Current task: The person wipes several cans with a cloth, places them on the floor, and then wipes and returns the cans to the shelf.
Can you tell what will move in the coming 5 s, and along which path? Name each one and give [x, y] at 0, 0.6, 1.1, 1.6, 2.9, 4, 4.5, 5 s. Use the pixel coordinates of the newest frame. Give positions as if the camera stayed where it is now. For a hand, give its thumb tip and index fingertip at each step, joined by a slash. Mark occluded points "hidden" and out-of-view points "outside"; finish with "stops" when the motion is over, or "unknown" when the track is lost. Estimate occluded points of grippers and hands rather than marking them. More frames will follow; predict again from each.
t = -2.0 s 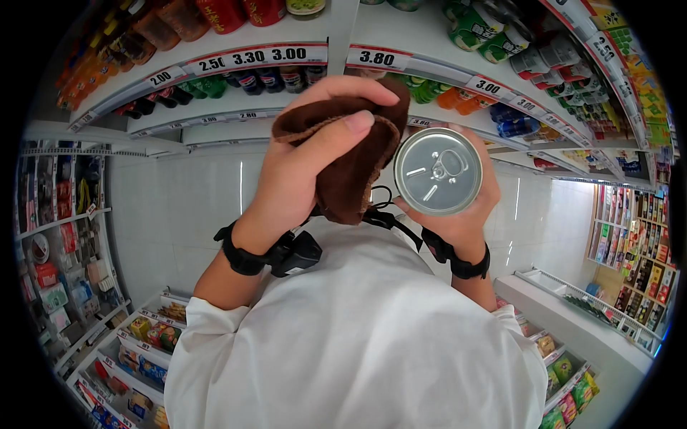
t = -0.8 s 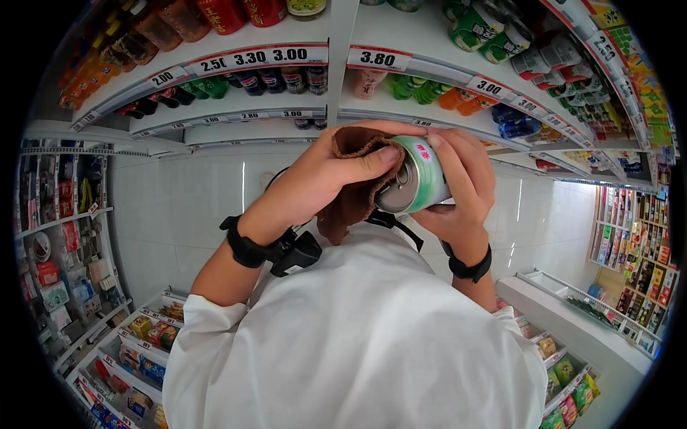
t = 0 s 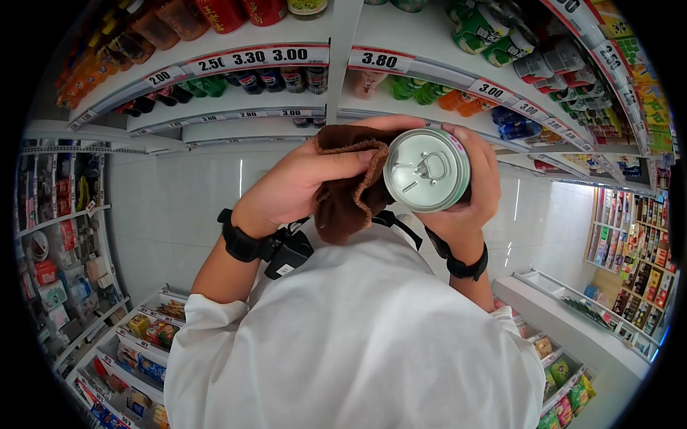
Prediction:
brown cloth: [349, 184] [346, 189] [354, 182] [367, 175] [348, 201] [318, 196] [321, 199] [338, 160]
green and white drink can: [428, 171] [426, 178] [413, 192] [415, 207] [396, 182] [358, 151] [373, 159] [376, 134]
left hand: [377, 152]/[416, 126] [385, 168]/[410, 137] [356, 178]/[396, 148] [361, 195]/[407, 180] [375, 185]/[402, 141] [290, 111]/[341, 122] [310, 104]/[356, 121] [359, 129]/[355, 94]
right hand: [408, 175]/[449, 127] [405, 180]/[445, 133] [417, 186]/[427, 157] [412, 199]/[419, 164] [394, 193]/[412, 143] [421, 155]/[421, 148] [374, 205]/[389, 133] [363, 169]/[412, 112]

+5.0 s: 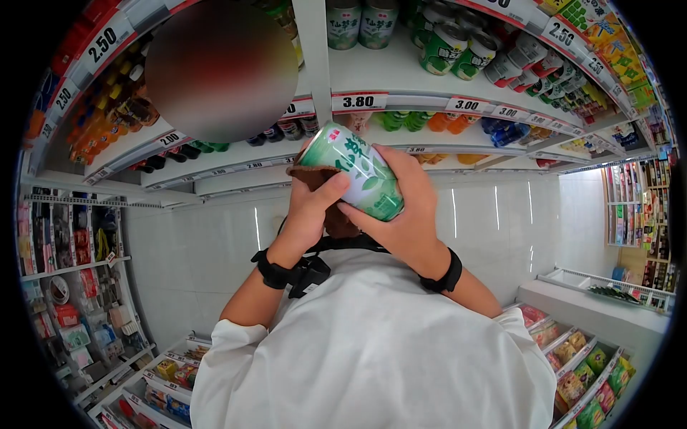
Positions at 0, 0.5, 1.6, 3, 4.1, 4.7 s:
brown cloth: [327, 198] [301, 189] [344, 201] [342, 204] [375, 235] [383, 153]
green and white drink can: [354, 172] [346, 183] [363, 173] [380, 225] [410, 175] [406, 200]
left hand: [338, 171]/[334, 139] [334, 197]/[337, 129] [387, 203]/[354, 147] [338, 218]/[405, 196] [386, 163]/[427, 199] [399, 154]/[426, 174]
right hand: [348, 203]/[378, 148] [396, 191]/[363, 193] [342, 213]/[370, 137] [409, 183]/[341, 160] [430, 124]/[406, 114] [427, 150]/[394, 129]

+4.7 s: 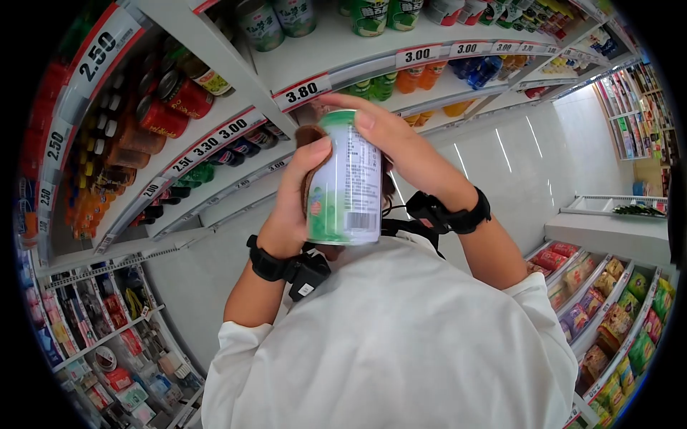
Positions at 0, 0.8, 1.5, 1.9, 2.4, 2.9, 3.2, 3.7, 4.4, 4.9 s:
brown cloth: [309, 139] [325, 158] [368, 218] [337, 230] [327, 227] [341, 221] [381, 196] [437, 169] [468, 173] [522, 166]
green and white drink can: [345, 180] [376, 157] [406, 189] [395, 186] [386, 180] stops
green and white drink can: [261, 26] [261, 26] [261, 26] [261, 26] [261, 26] [261, 26] [261, 26] [261, 26] [261, 26] [245, 30]
left hand: [322, 134]/[370, 143] [343, 127]/[347, 134] [368, 198]/[370, 210] [329, 211]/[331, 225] [321, 210]/[320, 225] [337, 206]/[334, 216] [387, 195]/[378, 186] [443, 157]/[443, 147] [321, 19]/outside [273, 28]/[230, 22]
right hand: [350, 119]/[321, 110] [366, 150]/[369, 130] [404, 181]/[411, 184] [391, 187]/[401, 186] [390, 184]/[391, 181] [389, 182]/[392, 175] [402, 167]/[400, 164] [457, 160]/[440, 152] [486, 161]/[455, 143] [537, 164]/[516, 145]

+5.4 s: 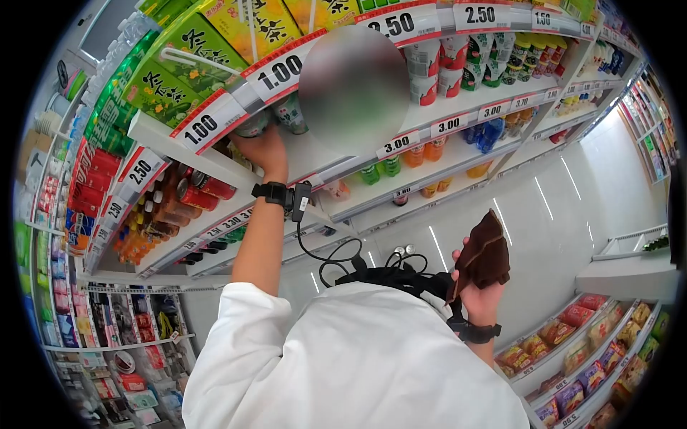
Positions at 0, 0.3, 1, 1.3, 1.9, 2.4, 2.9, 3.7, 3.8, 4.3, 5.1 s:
brown cloth: [483, 254] [481, 260] [515, 273] [518, 273] [516, 267] [512, 264] [498, 253] [482, 245] [481, 245] [487, 250] [418, 209]
green and white drink can: [252, 123] hidden hidden hidden hidden [273, 116] [279, 124] [283, 119] [284, 118] [276, 126] [338, 197]
green and white drink can: [290, 114] [290, 114] [290, 114] [290, 114] [290, 114] [290, 114] [290, 114] [307, 138] [309, 141] [320, 157] [347, 280]
left hand: [274, 116]/[233, 113] [269, 92]/[237, 86] [273, 81]/[262, 76] [274, 81]/[262, 76] [297, 90]/[273, 81] [294, 105]/[271, 96] [305, 124]/[275, 109] [305, 102]/[261, 106] [305, 101]/[262, 105] [292, 109]/[281, 109] [342, 226]/[363, 213]
right hand: [503, 251]/[480, 231] [503, 257]/[480, 235] [534, 275]/[518, 249] [535, 275]/[521, 249] [536, 267]/[522, 245] [533, 261]/[515, 242] [519, 247]/[499, 230] [504, 240]/[481, 224] [505, 240]/[481, 223] [510, 244]/[486, 226] [452, 191]/[409, 182]

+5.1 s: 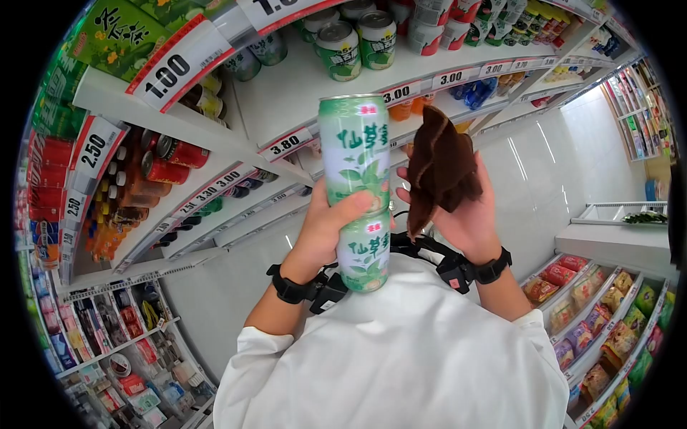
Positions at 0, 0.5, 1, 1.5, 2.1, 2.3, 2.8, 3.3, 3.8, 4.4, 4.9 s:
brown cloth: [440, 166] [441, 145] [448, 135] [446, 145] [462, 164] [458, 165] [458, 166] [453, 164] [488, 158] [500, 173] [487, 230]
green and white drink can: [354, 152] [388, 164] [384, 168] [389, 181] [396, 192] [399, 193] [398, 196] [396, 195] [391, 208] [395, 218] [388, 220]
green and white drink can: [364, 253] [363, 262] [365, 264] [367, 274] [370, 284] [373, 285] [373, 285] [372, 283] hidden hidden hidden
left hand: [367, 189]/[381, 172] [410, 208]/[383, 155] [405, 216]/[377, 163] [413, 222]/[385, 172] [416, 234]/[385, 176] [419, 236]/[388, 180] [418, 237]/[388, 182] [416, 236]/[387, 180] [396, 251]/[372, 185] [393, 255]/[373, 188] [392, 241]/[361, 183]
right hand: [480, 148]/[427, 136] [417, 176]/[435, 122] [424, 148]/[444, 113] [413, 169]/[438, 123] [428, 182]/[462, 135] [422, 187]/[457, 137] [428, 195]/[452, 141] [426, 195]/[450, 140] [523, 169]/[482, 130] [501, 181]/[501, 137] [478, 247]/[471, 210]

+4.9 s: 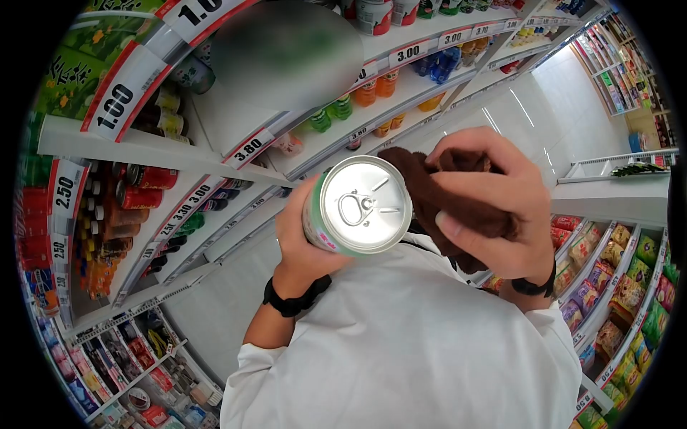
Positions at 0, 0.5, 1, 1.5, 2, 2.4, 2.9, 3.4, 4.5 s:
brown cloth: [456, 204] [438, 221] [420, 219] [430, 239] [449, 248] [450, 255] [451, 247] [441, 238] [415, 234]
green and white drink can: [356, 208] [352, 207] [344, 203] [356, 209] [353, 203] [352, 208] [357, 208] [350, 228] [353, 245]
left hand: [365, 230]/[321, 175] [357, 217]/[307, 174] [350, 216]/[309, 172] [344, 214]/[320, 174] [323, 193]/[317, 168] [312, 187]/[325, 174] [327, 193]/[335, 163] [344, 229]/[346, 179] [357, 260]/[350, 209]
right hand: [450, 224]/[434, 184] [428, 233]/[404, 181] [429, 185]/[400, 182] [421, 183]/[394, 179] [418, 188]/[378, 245] [422, 194]/[391, 243] [433, 184]/[396, 220] [433, 251]/[402, 191] [426, 251]/[404, 206]

